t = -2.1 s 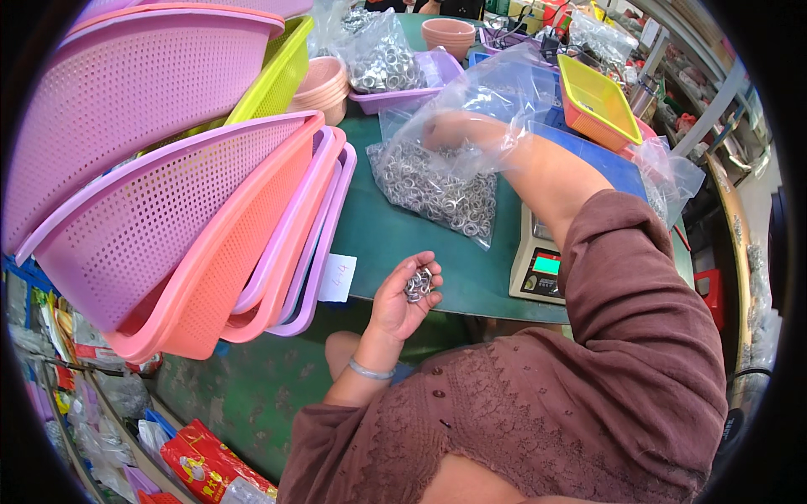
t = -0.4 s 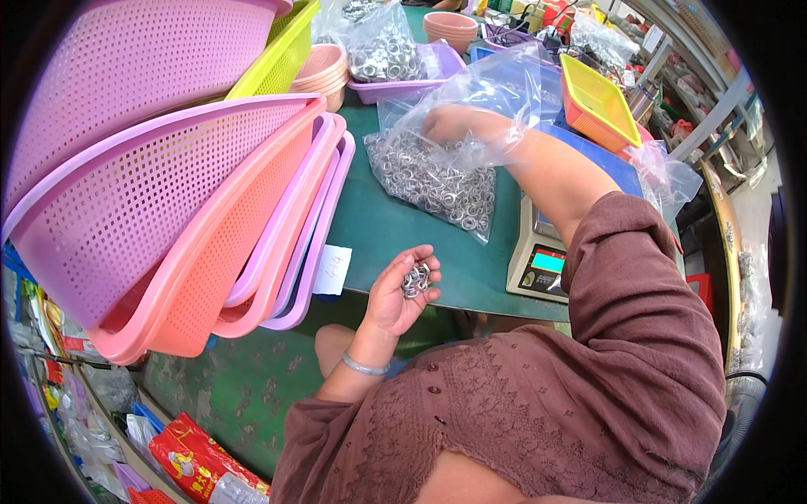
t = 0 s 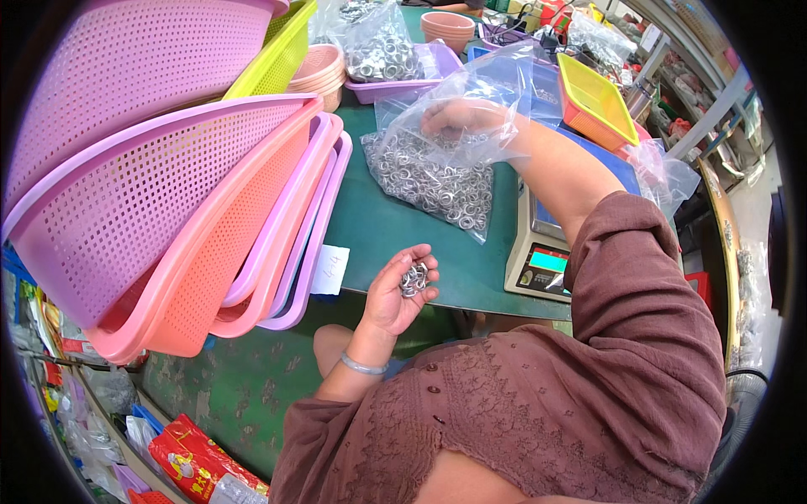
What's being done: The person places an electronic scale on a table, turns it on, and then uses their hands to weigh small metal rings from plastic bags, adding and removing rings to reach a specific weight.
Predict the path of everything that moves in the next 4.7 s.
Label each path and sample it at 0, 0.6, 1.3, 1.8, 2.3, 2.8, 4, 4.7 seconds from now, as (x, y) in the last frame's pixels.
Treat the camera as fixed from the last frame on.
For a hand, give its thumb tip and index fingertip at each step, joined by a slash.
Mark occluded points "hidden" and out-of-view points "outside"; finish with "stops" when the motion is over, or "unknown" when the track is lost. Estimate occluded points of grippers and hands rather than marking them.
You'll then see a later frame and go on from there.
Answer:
handful of metal rings: (414, 278) (414, 279) (415, 279) (413, 279) (416, 277) (410, 275) (458, 295) (460, 280)
right hand: (436, 133)/(427, 133) (435, 124)/(429, 127) (437, 139)/(435, 129) (417, 134)/(417, 127) (429, 125)/(427, 121) (460, 99)/(461, 99) (545, 331)/(552, 317) (602, 313)/(618, 297)

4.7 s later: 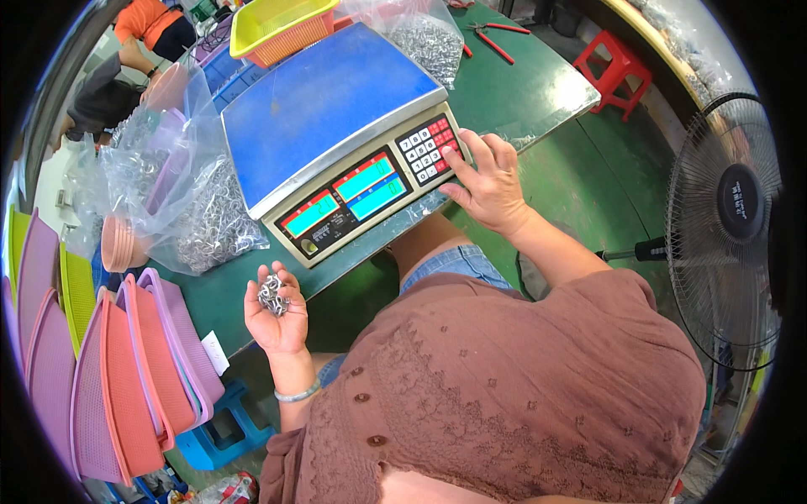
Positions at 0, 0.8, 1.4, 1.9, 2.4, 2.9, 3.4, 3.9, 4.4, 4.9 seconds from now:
handful of metal rings: (272, 295) (257, 267) (246, 123) (252, 116) (253, 115) (249, 121) stops
left hand: (251, 284)/(260, 266) (240, 253)/(249, 237) (241, 99)/(252, 94) stops
right hand: (449, 187)/(451, 155) (485, 139)/(490, 118) (490, 138)/(493, 121) unknown

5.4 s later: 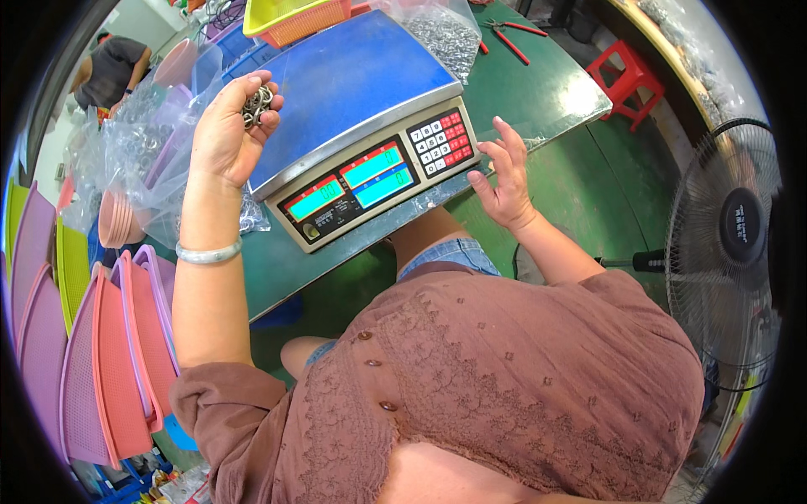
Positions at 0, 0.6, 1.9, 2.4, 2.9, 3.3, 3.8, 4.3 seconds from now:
handful of metal rings: (257, 106) (256, 106) (262, 102) (265, 97) (297, 56) (318, 59) (320, 64) (310, 59)
left hand: (254, 79)/(267, 77) (253, 80)/(265, 78) (260, 74)/(272, 74) (265, 69)/(275, 69) (312, 55)/(312, 51) (328, 60)/(327, 55) (326, 67)/(326, 61) (317, 63)/(318, 58)
right hand: (471, 172)/(483, 146) (468, 184)/(473, 163) (464, 185)/(466, 158) (466, 184)/(469, 154) (472, 178)/(482, 145) (472, 180)/(483, 146) (487, 147)/(497, 117) (454, 2)/(461, 10)

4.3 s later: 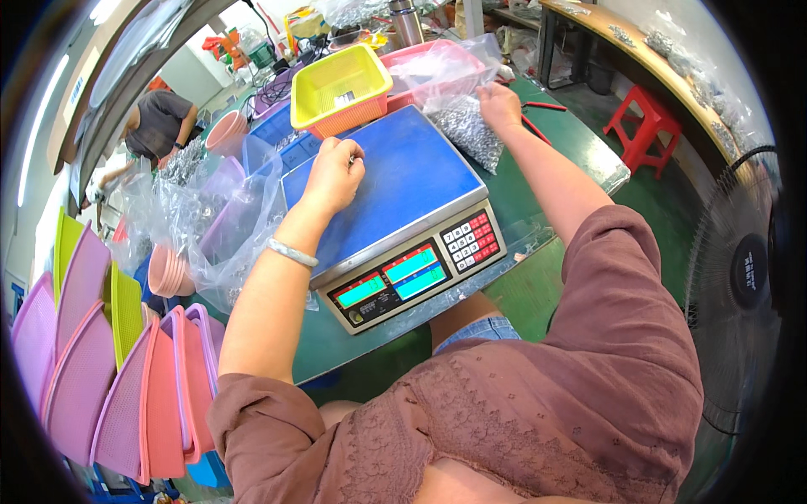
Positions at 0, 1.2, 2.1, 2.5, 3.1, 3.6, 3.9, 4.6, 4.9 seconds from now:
handful of metal rings: (352, 159) (366, 161) (368, 173) (362, 179) stops
smaller clear bag of metal parts: (464, 121) (479, 120) stops
left hand: (358, 162)/(359, 157) (373, 163)/(374, 156) (380, 168)/(372, 147) (329, 174)/(324, 154) (278, 348)/(279, 337) stops
right hand: (477, 88)/(485, 95) (516, 124)/(531, 104) (528, 186)/(533, 166) (526, 209)/(524, 189) (504, 236)/(497, 222) (493, 255)/(485, 245) (483, 267)/(474, 256) (468, 265)/(468, 245) (473, 259)/(473, 240)

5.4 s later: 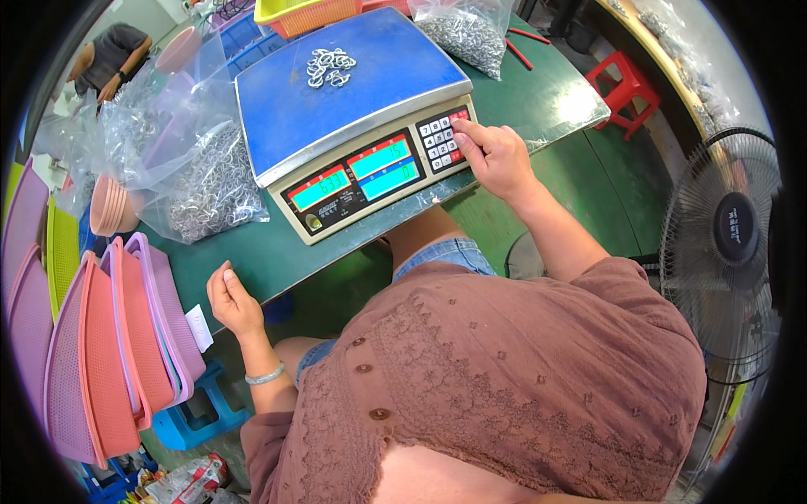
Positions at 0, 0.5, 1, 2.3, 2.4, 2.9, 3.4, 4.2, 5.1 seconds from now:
left hand: (227, 273)/(228, 264) (227, 272)/(227, 264) (228, 274)/(229, 265) (229, 272)/(230, 265) (230, 271)/(231, 264) (231, 270)/(232, 264) (239, 274)/(235, 267) (246, 270)/(241, 264) (235, 259)/(239, 250)
right hand: (459, 138)/(457, 125) (417, 241)/(416, 232) (401, 241)/(409, 238) unknown

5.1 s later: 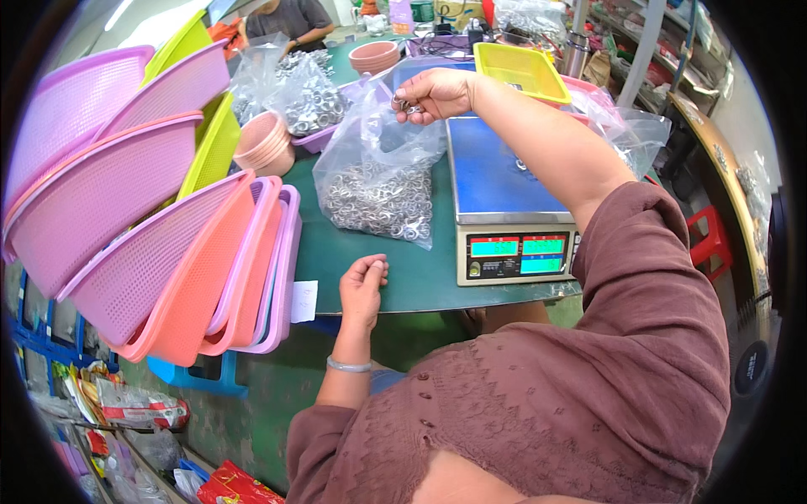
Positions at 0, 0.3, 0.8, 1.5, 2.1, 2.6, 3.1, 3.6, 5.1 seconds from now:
small bunch of metal rings: (406, 106) (457, 102) (513, 137) (516, 141) (490, 158) stops
small bunch of metal rings: hidden hidden hidden hidden hidden hidden hidden (397, 113) (586, 150)
right hand: (398, 95)/(398, 105) (443, 84)/(443, 102) (487, 129)/(500, 142) (500, 141)/(485, 132) (503, 135)/(487, 129) (385, 139)/(379, 138) (392, 174)/(381, 171) (387, 104)/(381, 109) (565, 141)/(568, 148)

